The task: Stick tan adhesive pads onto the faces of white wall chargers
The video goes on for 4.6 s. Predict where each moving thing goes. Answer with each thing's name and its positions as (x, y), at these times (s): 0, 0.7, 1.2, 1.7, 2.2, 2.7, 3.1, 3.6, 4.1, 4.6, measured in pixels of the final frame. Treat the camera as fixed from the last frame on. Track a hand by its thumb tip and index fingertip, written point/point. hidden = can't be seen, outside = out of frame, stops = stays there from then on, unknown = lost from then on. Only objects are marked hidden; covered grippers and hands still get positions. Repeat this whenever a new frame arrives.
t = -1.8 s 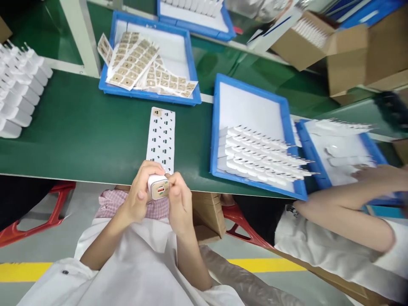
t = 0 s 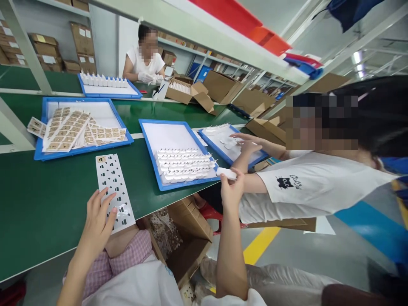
white wall charger: hidden hidden hidden hidden hidden hidden hidden outside outside (98, 238)
nearly empty white backing sheet: (115, 189) (115, 193) (120, 193) (122, 194) (121, 202) (116, 202) (100, 203) stops
tan adhesive pad: (101, 159) (97, 164) (96, 164) (95, 165) (91, 175) (91, 185) (95, 207) (105, 196) (98, 204) (115, 227)
left hand: (114, 208)/(118, 196) (97, 172)/(100, 166) (99, 167)/(99, 163) (102, 164)/(101, 163) (101, 162)/(99, 171) (94, 171)/(91, 169) (42, 193)/(42, 185) outside outside (116, 245)/(104, 226)

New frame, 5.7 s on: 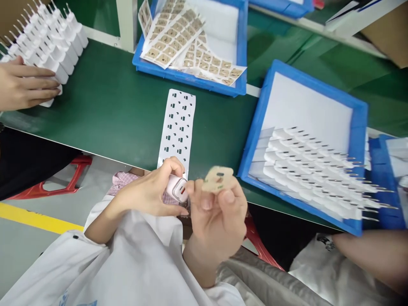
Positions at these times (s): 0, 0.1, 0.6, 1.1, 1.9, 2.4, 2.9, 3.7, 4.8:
white wall charger: (178, 189) (181, 190) (182, 184) (184, 190) (182, 186) (182, 186) (182, 185) (182, 182) (185, 173)
tan adhesive pad: (218, 179) (227, 168) (198, 193) (190, 194) (187, 190) (187, 190) (186, 188) (183, 183) (185, 174)
left hand: (188, 210)/(178, 179) (189, 208)/(180, 179) (181, 213)/(198, 178) (189, 223)/(200, 184) (188, 217)/(198, 182) (188, 217)/(198, 182) (189, 210)/(198, 181) (180, 199)/(193, 177) (185, 187)/(187, 168)
right hand: (228, 184)/(215, 201) (235, 178)/(223, 195) (210, 198)/(208, 215) (200, 200)/(200, 218) (196, 195)/(198, 213) (194, 194)/(197, 212) (193, 192)/(196, 211) (173, 183)/(190, 188) (201, 155)/(191, 177)

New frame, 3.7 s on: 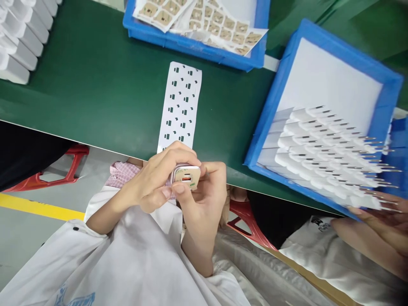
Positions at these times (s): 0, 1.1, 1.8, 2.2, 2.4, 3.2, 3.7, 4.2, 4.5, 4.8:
white wall charger: (185, 176) (188, 163) (237, 177) outside outside hidden hidden hidden hidden hidden
nearly empty white backing sheet: (180, 107) (180, 107) (180, 107) (180, 107) (180, 107) (183, 153) (195, 175) (202, 188) hidden hidden
tan adhesive pad: (187, 178) (188, 165) (233, 187) hidden hidden hidden hidden hidden hidden hidden
left hand: (183, 199)/(199, 170) (188, 181)/(190, 157) (240, 180)/(242, 162) unknown
right hand: (175, 177)/(194, 181) (209, 143)/(194, 168) (271, 173)/(232, 153) outside outside (199, 190)/(202, 172) unknown

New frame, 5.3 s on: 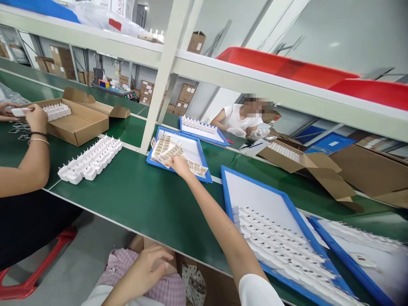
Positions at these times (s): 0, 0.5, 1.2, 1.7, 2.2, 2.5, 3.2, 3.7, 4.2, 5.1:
sheet of tan adhesive pads: (170, 155) (171, 157) (195, 214) (210, 168) (176, 239) (180, 232) (194, 215) (184, 235) (179, 216) (174, 224)
tan adhesive pad: hidden hidden hidden hidden (187, 205) (193, 202) (187, 181) (185, 194) (190, 183) (181, 189)
left hand: (169, 261)/(174, 260) (177, 207)/(181, 203) (178, 158)/(175, 153) (158, 174)/(159, 195) (178, 194)/(175, 197) (181, 197)/(177, 198) (162, 193)/(159, 187) (182, 189)/(183, 193) (188, 183)/(181, 184) (185, 183)/(178, 187)
right hand: (166, 163)/(169, 160) (181, 149)/(184, 148) (203, 233)/(188, 226) (249, 165)/(237, 160) (180, 290)/(168, 278) (172, 280)/(169, 264) (201, 244)/(201, 242) (181, 271)/(176, 271) (202, 195)/(199, 192) (187, 188)/(182, 188)

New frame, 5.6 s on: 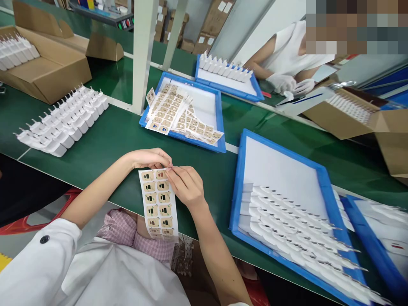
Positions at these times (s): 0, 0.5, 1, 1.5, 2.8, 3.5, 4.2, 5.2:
white wall charger: hidden hidden hidden hidden (176, 244) (174, 241) (177, 255) (177, 254)
sheet of tan adhesive pads: (158, 201) (161, 206) (167, 204) (178, 180) stops
tan adhesive pad: (171, 165) (166, 169) (192, 162) (183, 193) (222, 249) (208, 251) (181, 260) (180, 257)
left hand: (175, 169)/(167, 168) (167, 162)/(164, 164) (160, 158)/(156, 159) (109, 149)/(112, 150) (183, 269)/(186, 235) (178, 253)/(188, 241) (185, 298)/(193, 249) (185, 296)/(192, 249)
right hand: (167, 175)/(162, 174) (170, 173)/(165, 175) (195, 168)/(193, 176) (184, 197)/(185, 198) (222, 252)/(212, 263) (215, 256)/(209, 271) (191, 269)/(186, 287) (190, 266)/(185, 284)

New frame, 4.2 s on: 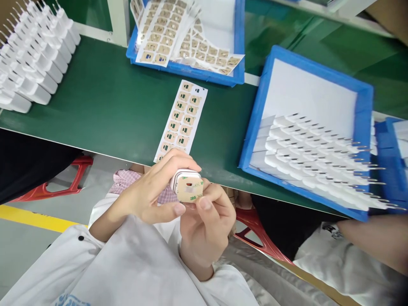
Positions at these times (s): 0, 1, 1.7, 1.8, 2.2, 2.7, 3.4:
white wall charger: (186, 183) (185, 182) (185, 181) (185, 181) (185, 180) (185, 179) (178, 165)
tan adhesive pad: (189, 189) (189, 186) (188, 184) (188, 184) (188, 183) (186, 180) (178, 167)
left hand: (196, 216)/(204, 175) (196, 214)/(202, 175) (198, 210)/(201, 175) (196, 207)/(202, 174) (193, 200)/(201, 174) (192, 193)/(201, 172) (154, 170)/(188, 160)
right hand: (203, 192)/(197, 210) (201, 190)/(196, 208) (198, 190)/(195, 207) (196, 189)/(194, 206) (197, 188)/(194, 206) (191, 186)/(190, 201) (189, 159)/(185, 175)

